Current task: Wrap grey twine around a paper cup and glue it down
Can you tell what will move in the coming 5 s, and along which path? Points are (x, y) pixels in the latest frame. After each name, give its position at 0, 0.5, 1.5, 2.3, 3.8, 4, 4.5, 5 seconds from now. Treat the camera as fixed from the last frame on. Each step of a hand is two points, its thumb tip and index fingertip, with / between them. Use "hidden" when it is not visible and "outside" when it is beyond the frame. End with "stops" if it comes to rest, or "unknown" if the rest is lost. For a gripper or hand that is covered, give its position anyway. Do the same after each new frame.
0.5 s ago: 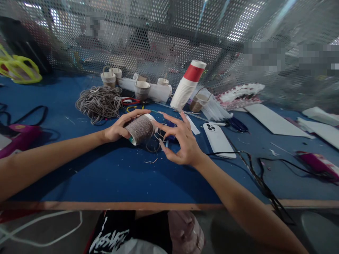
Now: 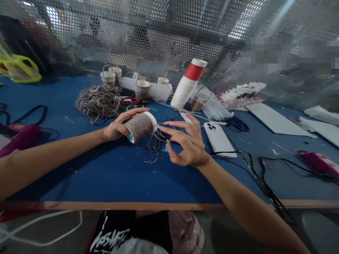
twine-wrapped paper cup: (141, 126) (141, 126) (139, 126) (138, 123) (138, 122) (138, 122) (139, 123) (137, 120)
left hand: (129, 131)/(148, 110) (127, 131)/(149, 111) (127, 129)/(150, 111) (121, 125)/(146, 108) (120, 122)/(145, 106) (121, 123)/(145, 107) (122, 125)/(146, 107) (121, 121)/(143, 104)
right hand: (168, 144)/(163, 142) (169, 144)/(161, 138) (163, 151)/(166, 134) (164, 149)/(171, 133) (161, 149)/(169, 136) (157, 148)/(159, 134) (161, 149)/(166, 135) (161, 152)/(162, 137)

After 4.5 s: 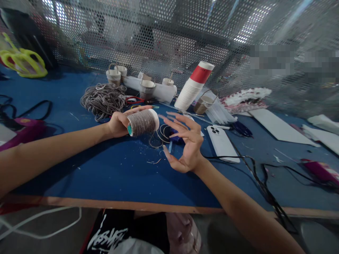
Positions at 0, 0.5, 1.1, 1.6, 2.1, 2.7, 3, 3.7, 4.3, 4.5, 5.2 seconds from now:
twine-wrapped paper cup: (143, 123) (141, 120) (153, 123) (155, 129) (147, 111) (141, 108) (142, 109) (147, 113) (160, 142) (161, 142) (150, 124)
blue hot glue gun: (176, 138) (176, 138) (176, 138) (176, 138) (176, 138) (176, 138) (179, 132) (194, 117) (185, 119) (186, 117) (203, 115)
left hand: (127, 124)/(151, 107) (125, 121)/(148, 105) (146, 138)/(148, 109) (150, 139)/(155, 109) (149, 127)/(138, 95) (145, 123)/(132, 95) unknown
right hand: (164, 150)/(173, 137) (164, 153)/(168, 139) (154, 146)/(176, 115) (158, 143)/(169, 123) (157, 146)/(146, 135) (181, 145)/(181, 131) (181, 140)/(182, 133) (176, 125)/(192, 121) (174, 121)/(186, 112) (177, 120)/(187, 111) (183, 119)/(199, 112)

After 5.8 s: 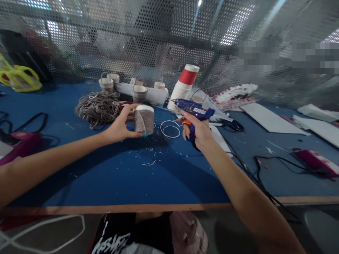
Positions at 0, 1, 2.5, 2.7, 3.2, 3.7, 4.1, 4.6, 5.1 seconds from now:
twine-wrapped paper cup: (144, 120) (144, 129) stops
blue hot glue gun: (194, 111) (173, 129) stops
left hand: (142, 134)/(140, 107) (142, 139)/(144, 115) (141, 140)/(144, 115) (139, 141)/(143, 116) (139, 142)/(144, 117) (139, 142)/(140, 117) (139, 144)/(142, 112) (139, 143)/(142, 115) (140, 144)/(139, 117)
right hand: (180, 112)/(181, 122) (162, 132)/(170, 144) (164, 134)/(174, 144) (163, 134)/(173, 144) (163, 136)/(173, 145) stops

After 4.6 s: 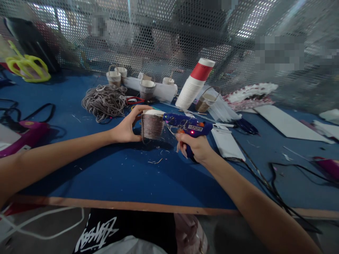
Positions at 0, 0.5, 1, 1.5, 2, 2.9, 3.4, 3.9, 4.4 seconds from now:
twine-wrapped paper cup: (153, 125) (152, 124) (152, 124) (152, 123) (151, 122) (150, 122) (150, 122) (147, 119) (148, 116)
blue hot glue gun: (190, 126) (190, 126) (192, 125) (192, 124) (192, 124) (193, 124) (193, 124) (190, 124) (180, 132)
left hand: (146, 140)/(151, 110) (146, 140)/(147, 113) (145, 139)/(146, 112) (146, 139)/(149, 109) (144, 139)/(147, 111) (145, 139)/(147, 109) (143, 137)/(145, 109) (144, 134)/(146, 106) (149, 133)/(145, 98)
right hand: (174, 135)/(183, 146) (175, 135)/(184, 145) (176, 135)/(185, 146) (176, 134)/(186, 146) (177, 135)/(186, 146) (178, 134)/(185, 145) (179, 134)/(186, 144) (178, 131)/(184, 138) (169, 142)/(185, 129)

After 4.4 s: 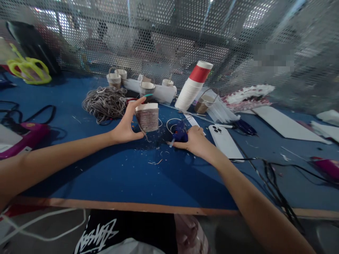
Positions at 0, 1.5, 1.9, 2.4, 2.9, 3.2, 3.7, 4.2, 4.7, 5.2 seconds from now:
twine-wrapped paper cup: (148, 117) (156, 127) (155, 127) (155, 126) (156, 126) (156, 127) stops
left hand: (149, 134)/(145, 100) (152, 138)/(152, 102) (155, 141)/(146, 106) (155, 140)/(147, 110) (154, 140)/(148, 111) (154, 141)/(147, 111) (153, 141)/(149, 113) (152, 143)/(146, 112) (151, 146)/(145, 112) (150, 147)/(143, 112)
right hand: (169, 143)/(184, 131) (189, 117)/(201, 112) (194, 113)/(204, 110) (188, 115)/(198, 114) (183, 115)/(193, 115) (182, 116)/(191, 116) (183, 119)/(191, 116) (182, 120)/(189, 118) (180, 120)/(188, 118) (177, 123)/(184, 119)

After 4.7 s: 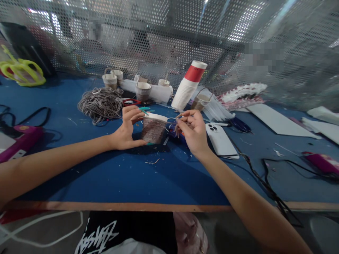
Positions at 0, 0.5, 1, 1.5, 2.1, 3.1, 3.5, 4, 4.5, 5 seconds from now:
twine-wrapped paper cup: (154, 128) (154, 128) (146, 113) (152, 125) (150, 125) (148, 118) (146, 123) (147, 126) stops
left hand: (148, 145)/(140, 111) (147, 146)/(138, 112) (141, 127)/(126, 96) (146, 139)/(142, 101) (147, 140)/(142, 101) (138, 136)/(133, 97) (147, 138)/(138, 99) (147, 142)/(141, 101) unknown
right hand: (175, 119)/(183, 117) (172, 122)/(180, 118) (178, 123)/(186, 119) (165, 140)/(176, 118) (165, 140)/(167, 126) (171, 135)/(167, 134) (173, 135)/(172, 128) (165, 140)/(162, 136) (169, 138)/(168, 132) (160, 140)/(158, 139)

